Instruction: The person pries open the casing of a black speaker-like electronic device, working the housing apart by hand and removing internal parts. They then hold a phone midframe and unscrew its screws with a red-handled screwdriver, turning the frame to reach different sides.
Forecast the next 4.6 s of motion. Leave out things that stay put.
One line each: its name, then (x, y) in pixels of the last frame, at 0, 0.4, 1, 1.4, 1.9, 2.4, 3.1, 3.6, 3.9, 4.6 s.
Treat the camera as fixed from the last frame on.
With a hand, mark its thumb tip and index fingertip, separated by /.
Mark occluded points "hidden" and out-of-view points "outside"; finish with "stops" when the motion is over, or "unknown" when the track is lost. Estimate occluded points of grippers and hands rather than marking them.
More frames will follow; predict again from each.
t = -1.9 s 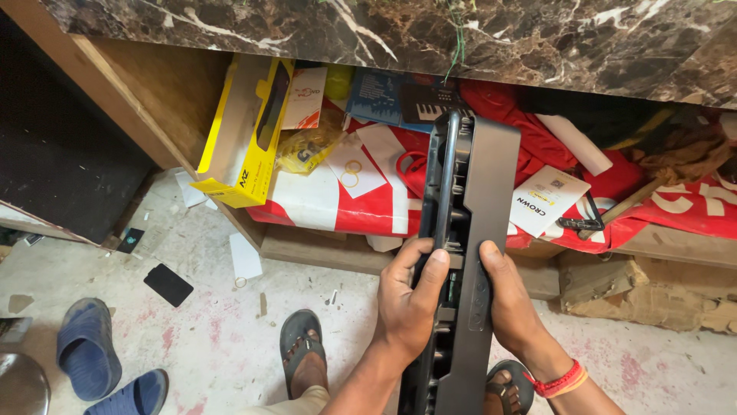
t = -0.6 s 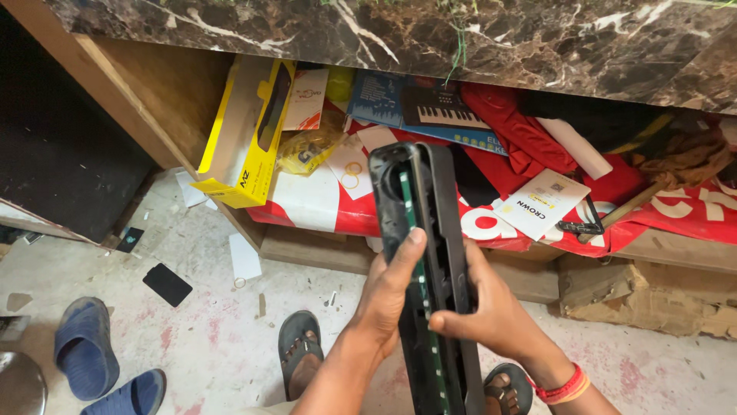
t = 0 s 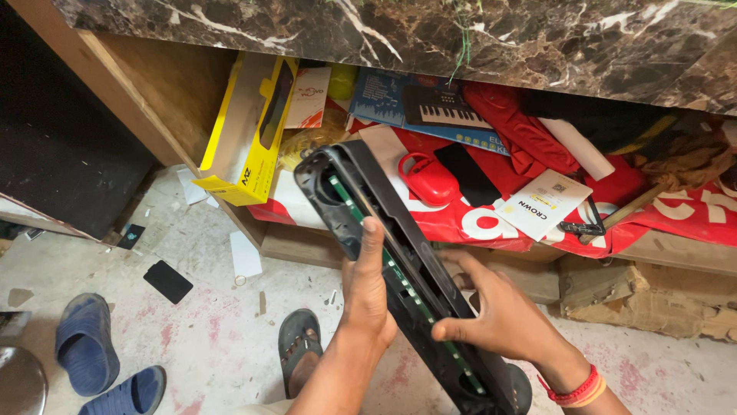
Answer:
black speaker casing: (405, 282) (401, 284) (402, 288) (402, 284) (406, 287) (411, 288) (432, 309) (435, 289) (449, 263) (451, 264)
left hand: (371, 224)/(393, 218) (358, 217)/(379, 216) (350, 217)/(376, 219) (375, 219)/(374, 210) (379, 223)/(381, 211) (376, 222)/(385, 214) (394, 257)/(404, 242) (445, 263)/(416, 224) (477, 287)/(444, 216) (475, 292)/(451, 219)
right hand: (430, 335)/(443, 251) (422, 320)/(441, 263) (426, 337)/(437, 263) (423, 325)/(437, 260) (442, 299)/(434, 277) (452, 286)/(430, 283) (461, 292)/(441, 295) (449, 292)/(439, 276) (469, 280)/(449, 255) (471, 281)/(450, 252)

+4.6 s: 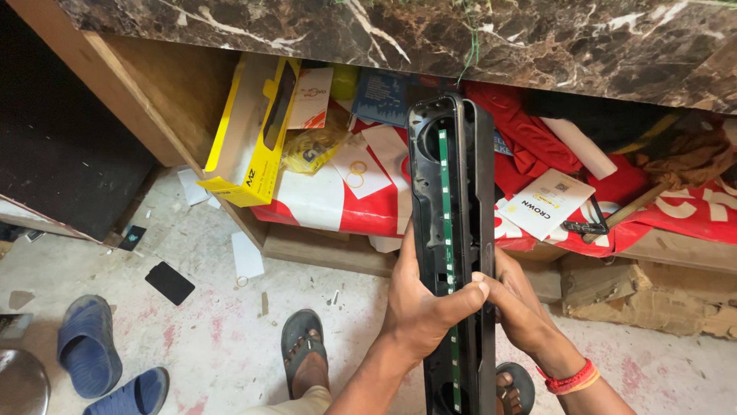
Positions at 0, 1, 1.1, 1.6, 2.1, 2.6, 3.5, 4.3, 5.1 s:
black speaker casing: (456, 259) (455, 263) (454, 264) (451, 270) (474, 298) (493, 304) (493, 288) stops
left hand: (482, 286)/(457, 213) (484, 281)/(462, 235) (483, 281)/(462, 236) (475, 274)/(459, 241) (468, 271)/(475, 268) (483, 287)/(498, 290) (478, 277)/(499, 275) stops
right hand: (476, 277)/(454, 249) (475, 276)/(454, 251) (475, 276)/(454, 252) (468, 275)/(459, 264) (597, 237)/(548, 243) (594, 233)/(563, 244) (557, 243)/(531, 250) (560, 241)/(534, 248) (553, 242)/(532, 249)

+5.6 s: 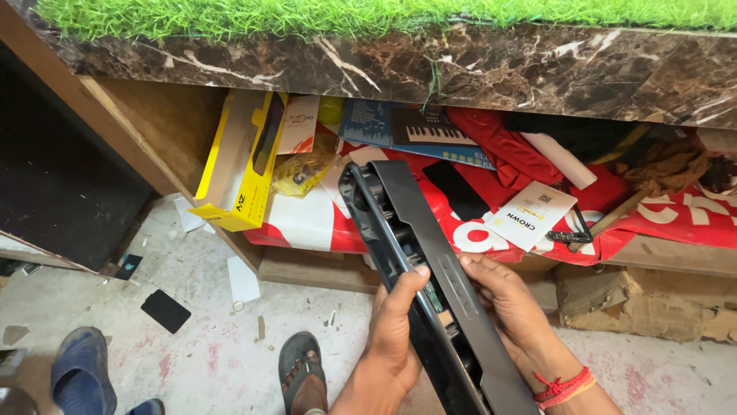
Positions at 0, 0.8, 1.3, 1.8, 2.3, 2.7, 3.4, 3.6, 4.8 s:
black speaker casing: (435, 294) (425, 286) (419, 276) (436, 268) (432, 265) (438, 263) (438, 264) (437, 263) (429, 267)
red-handled screwdriver: (506, 280) (511, 261) (471, 291) (478, 283) (481, 283) (486, 281) (485, 285) stops
left hand: (422, 269)/(434, 263) (420, 267)/(421, 256) (431, 271)/(424, 251) (452, 283)/(381, 213) (449, 288)/(414, 216) (449, 292)/(421, 218) (450, 292)/(423, 219) (447, 291)/(421, 220) (432, 275)/(410, 228)
right hand: (468, 263)/(453, 262) (543, 236)/(524, 235) (443, 289)/(435, 278) (450, 276)/(440, 282) (457, 269)/(444, 269) (460, 268)/(447, 265) (456, 274)/(446, 266) (454, 274)/(446, 267) (452, 261)/(441, 259)

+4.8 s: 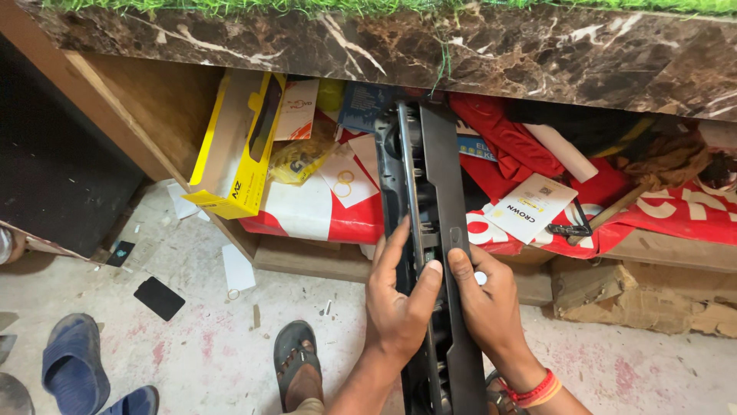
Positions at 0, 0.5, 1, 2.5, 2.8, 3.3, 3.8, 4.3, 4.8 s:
black speaker casing: (430, 259) (424, 261) (424, 273) (447, 265) (434, 274) (419, 261) stops
red-handled screwdriver: (480, 279) (471, 280) (459, 281) hidden (485, 273) (473, 283) (477, 286) (477, 288) (465, 287)
left hand: (432, 268)/(411, 219) (426, 264)/(404, 219) (443, 263)/(407, 216) (459, 288)/(442, 246) (417, 249)/(424, 233) (405, 244)/(410, 237) (386, 238)/(408, 232) (386, 239)/(413, 233) (393, 241)/(412, 233)
right hand: (453, 253)/(441, 251) (447, 254)/(441, 245) (439, 272)/(434, 260) (472, 246)/(443, 260) (456, 253)/(443, 261) (429, 290)/(440, 246) (434, 288)/(444, 244) (436, 288)/(441, 241) (423, 291)/(440, 243)

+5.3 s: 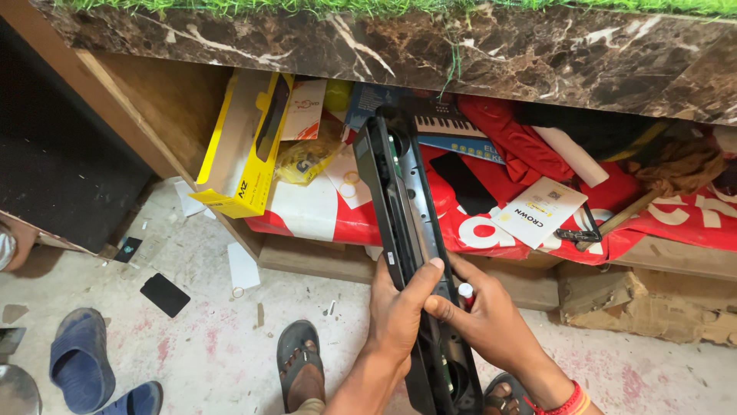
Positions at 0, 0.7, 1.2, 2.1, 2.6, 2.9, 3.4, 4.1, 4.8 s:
black speaker casing: (418, 263) (420, 262) (457, 262) (403, 279) (402, 291) (400, 295) (403, 298) (429, 260) (403, 256)
red-handled screwdriver: (465, 295) (473, 292) (507, 278) (458, 305) (461, 303) (461, 300) (465, 305) (480, 282) hidden
left hand: (434, 264)/(423, 247) (435, 264)/(426, 244) (461, 295)/(466, 265) (398, 260)/(396, 228) (379, 238)/(396, 228) (367, 222)/(392, 228) (350, 221)/(381, 222) (437, 256)/(442, 250) (360, 225)/(383, 228)
right hand: (423, 302)/(436, 252) (436, 292)/(437, 257) (479, 264)/(460, 262) (421, 329)/(424, 265) (417, 337)/(424, 274) (418, 326)/(427, 284) (416, 328)/(432, 272) (454, 264)/(445, 276) (459, 294)/(436, 272)

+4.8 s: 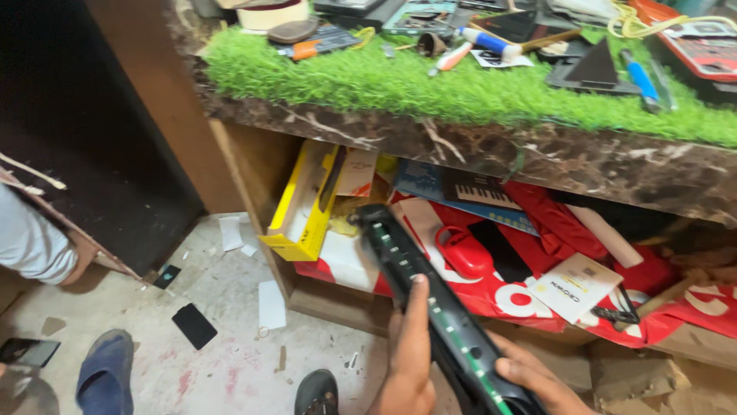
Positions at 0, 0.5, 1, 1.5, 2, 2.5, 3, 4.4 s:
black speaker casing: (449, 317) (414, 289) (420, 266) (448, 274) (457, 264) (441, 259) (438, 248) (419, 241)
yellow cardboard box: (303, 202) (303, 202) (304, 194) (321, 200) (350, 212) (364, 224) (394, 243) (397, 240)
left hand: (415, 283)/(432, 287) (337, 263)/(325, 262) (296, 230)/(264, 231) (301, 242)/(281, 235) (321, 245)/(297, 239) (338, 259)/(325, 258) (353, 294)/(347, 275) (365, 294)/(360, 285)
right hand: (503, 362)/(476, 336) (439, 310)/(419, 313) (437, 292)/(418, 274) (475, 305)/(452, 295) (488, 284)/(455, 285) (472, 273)/(435, 274) (459, 253)/(436, 262) (408, 266)/(412, 258)

